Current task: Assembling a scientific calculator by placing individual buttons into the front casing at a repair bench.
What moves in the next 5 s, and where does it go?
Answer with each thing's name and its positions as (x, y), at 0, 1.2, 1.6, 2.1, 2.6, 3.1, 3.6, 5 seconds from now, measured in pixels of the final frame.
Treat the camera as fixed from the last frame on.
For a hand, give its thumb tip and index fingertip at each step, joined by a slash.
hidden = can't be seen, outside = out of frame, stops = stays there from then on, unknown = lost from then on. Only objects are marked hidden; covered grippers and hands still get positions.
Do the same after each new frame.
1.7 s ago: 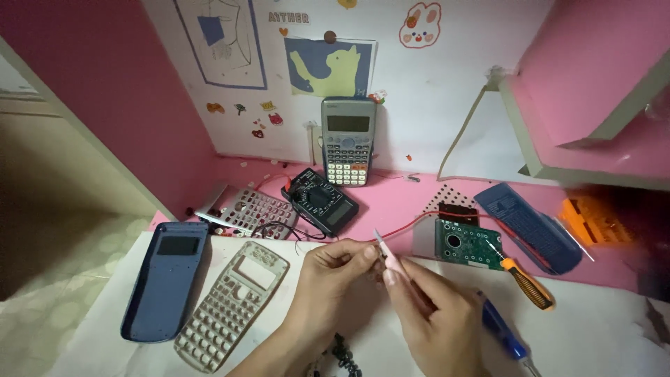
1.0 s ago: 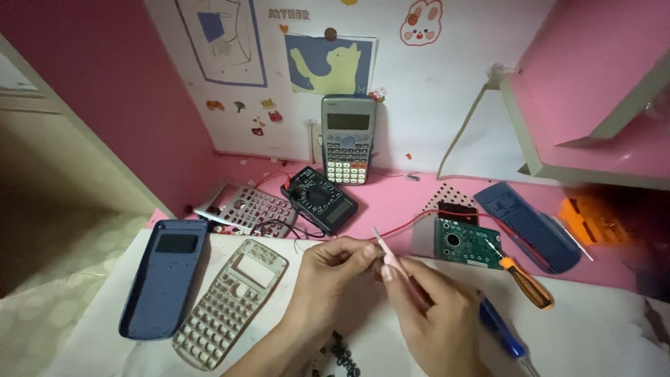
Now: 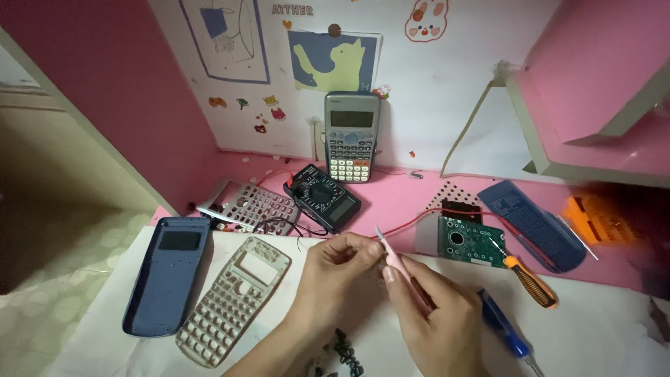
pink craft knife: (402, 270) (401, 271) (417, 258) (404, 265) (401, 266) (399, 267) (400, 269) (404, 272)
small white calculator button: (381, 246) (380, 251) (365, 234) (376, 237) (379, 242) (379, 244) (380, 245) (377, 252)
left hand: (379, 247)/(383, 255) (383, 251)/(377, 258) (364, 236)/(369, 240) (373, 243)/(379, 231) (374, 246)/(381, 239) (378, 249)/(383, 244) (378, 248)/(377, 241) (374, 253)/(351, 222)
right hand: (393, 274)/(393, 258) (391, 274)/(387, 259) (408, 264)/(408, 244) (395, 269)/(392, 253) (393, 270)/(394, 245) (385, 270)/(391, 240) (388, 272)/(392, 243) (395, 279)/(391, 257)

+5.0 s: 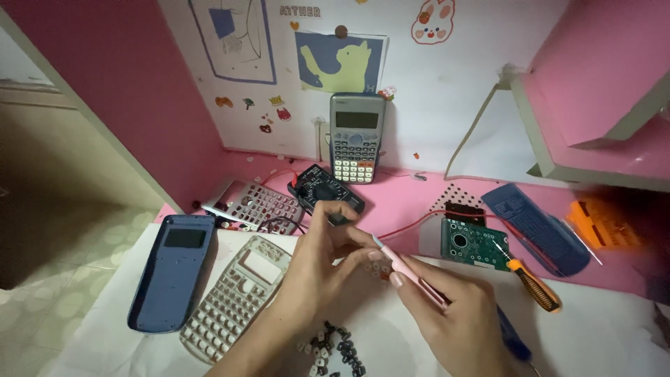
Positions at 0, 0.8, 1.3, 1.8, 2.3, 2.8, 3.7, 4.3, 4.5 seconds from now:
pink craft knife: (407, 272) (421, 258) (411, 264) (411, 267) (406, 269) (406, 271) (450, 242) (447, 243) (444, 243)
small white calculator button: (381, 252) (377, 236) (377, 236) (387, 244) (385, 244) (382, 243) hidden hidden hidden
left hand: (378, 253)/(356, 222) (377, 240)/(391, 226) (377, 243)/(381, 233) (384, 249)/(393, 245) (381, 246)/(390, 247) (381, 244)/(388, 247) (354, 257)/(360, 254) (335, 275)/(377, 257) (349, 263)/(373, 242)
right hand: (399, 279)/(395, 257) (413, 268)/(411, 248) (403, 273)/(402, 254) (401, 273)/(400, 256) (398, 275)/(401, 254) (395, 276)/(397, 250) (441, 250)/(447, 230) (437, 250)/(442, 230) (436, 253)/(440, 233)

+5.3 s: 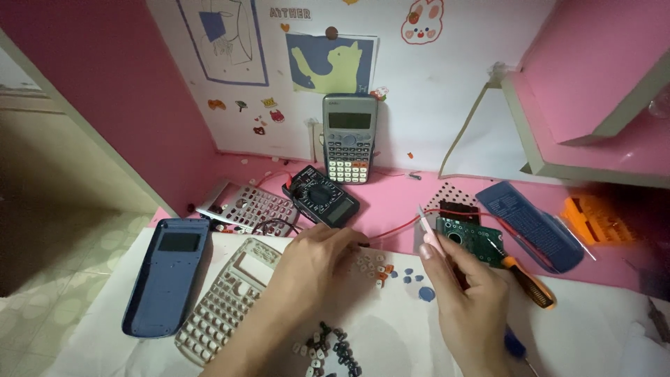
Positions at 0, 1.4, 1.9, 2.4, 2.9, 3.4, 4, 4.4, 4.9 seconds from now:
pink craft knife: (435, 244) (431, 246) (431, 246) (432, 245) (431, 246) (431, 245) (431, 245) (395, 290) (348, 376)
left hand: (341, 258)/(366, 243) (340, 259)/(356, 245) (345, 257)/(352, 256) (348, 264)/(361, 255) (349, 256)/(356, 252) (345, 260)/(357, 250) (343, 253)/(355, 252) (323, 224)/(344, 214) (319, 216)/(336, 208)
right hand: (428, 252)/(431, 234) (423, 252)/(423, 241) (424, 254)/(424, 239) (424, 253)/(424, 242) (422, 253)/(422, 243) (423, 254)/(424, 242) (422, 252)/(421, 241) (378, 297)/(376, 287) (338, 372)/(315, 368)

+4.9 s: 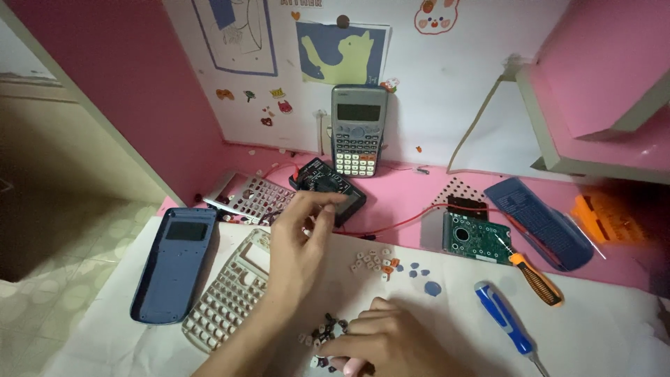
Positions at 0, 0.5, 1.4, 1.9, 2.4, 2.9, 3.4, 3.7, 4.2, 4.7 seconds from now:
pink craft knife: (354, 367) (352, 370) (444, 279) (436, 256) (412, 260) (408, 258) stops
small white calculator button: hidden hidden (405, 252) (395, 246) (391, 244) stops
left hand: (328, 207)/(345, 200) (340, 212)/(360, 211) (400, 260)/(414, 250) (393, 251)/(396, 245) (388, 247)/(394, 244) (386, 243)/(391, 247) stops
right hand: (344, 363)/(322, 358) (340, 358)/(320, 361) (410, 260)/(413, 252) (423, 267)/(429, 239) (410, 265)/(408, 253) stops

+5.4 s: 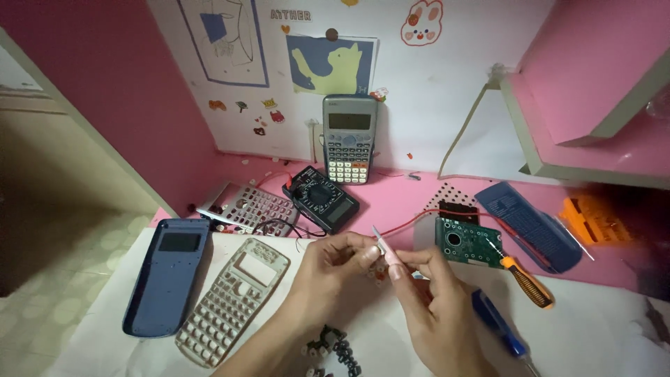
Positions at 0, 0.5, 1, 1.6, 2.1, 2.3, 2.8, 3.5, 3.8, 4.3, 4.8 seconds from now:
pink craft knife: (396, 262) (395, 263) (396, 264) (396, 263) (398, 263) (398, 262) (406, 260) (409, 261) (416, 257) (413, 258) (402, 262)
left hand: (378, 251)/(384, 257) (376, 251)/(382, 253) (378, 250)/(384, 253) (380, 250)/(386, 255) (373, 244)/(379, 252) (375, 244)/(380, 253) (372, 243)/(380, 251) (375, 248)/(379, 254) (377, 243)/(380, 254) (377, 248)/(383, 239) (376, 250)/(381, 246)
right hand: (396, 271)/(395, 262) (397, 271)/(395, 262) (398, 272)/(397, 264) (397, 271)/(395, 264) (398, 271)/(397, 262) (400, 269)/(399, 261) (405, 267)/(401, 256) (404, 268)/(401, 256) (412, 263)/(411, 250) (412, 264)/(409, 251) (401, 269)/(401, 259)

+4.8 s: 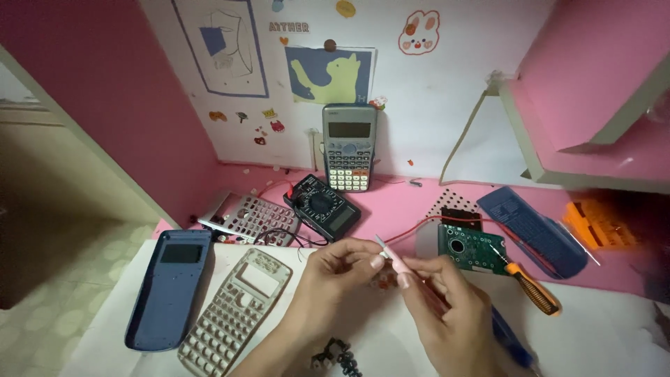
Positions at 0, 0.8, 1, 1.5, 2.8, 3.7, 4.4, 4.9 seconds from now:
small white calculator button: (383, 256) (381, 256) (382, 258) (381, 255) (389, 261) (383, 275) stops
left hand: (379, 261)/(384, 256) (380, 259)/(387, 253) (382, 261)/(389, 256) (379, 260)/(390, 252) (387, 263)/(372, 254) (381, 268)/(352, 255) (383, 270)/(355, 255) (381, 267)/(356, 251)
right hand: (405, 279)/(405, 269) (402, 282)/(402, 272) (402, 280)/(402, 271) (401, 280)/(404, 274) (407, 280)/(408, 283) (407, 286)/(403, 284) (406, 289)/(409, 290) (404, 288)/(402, 286)

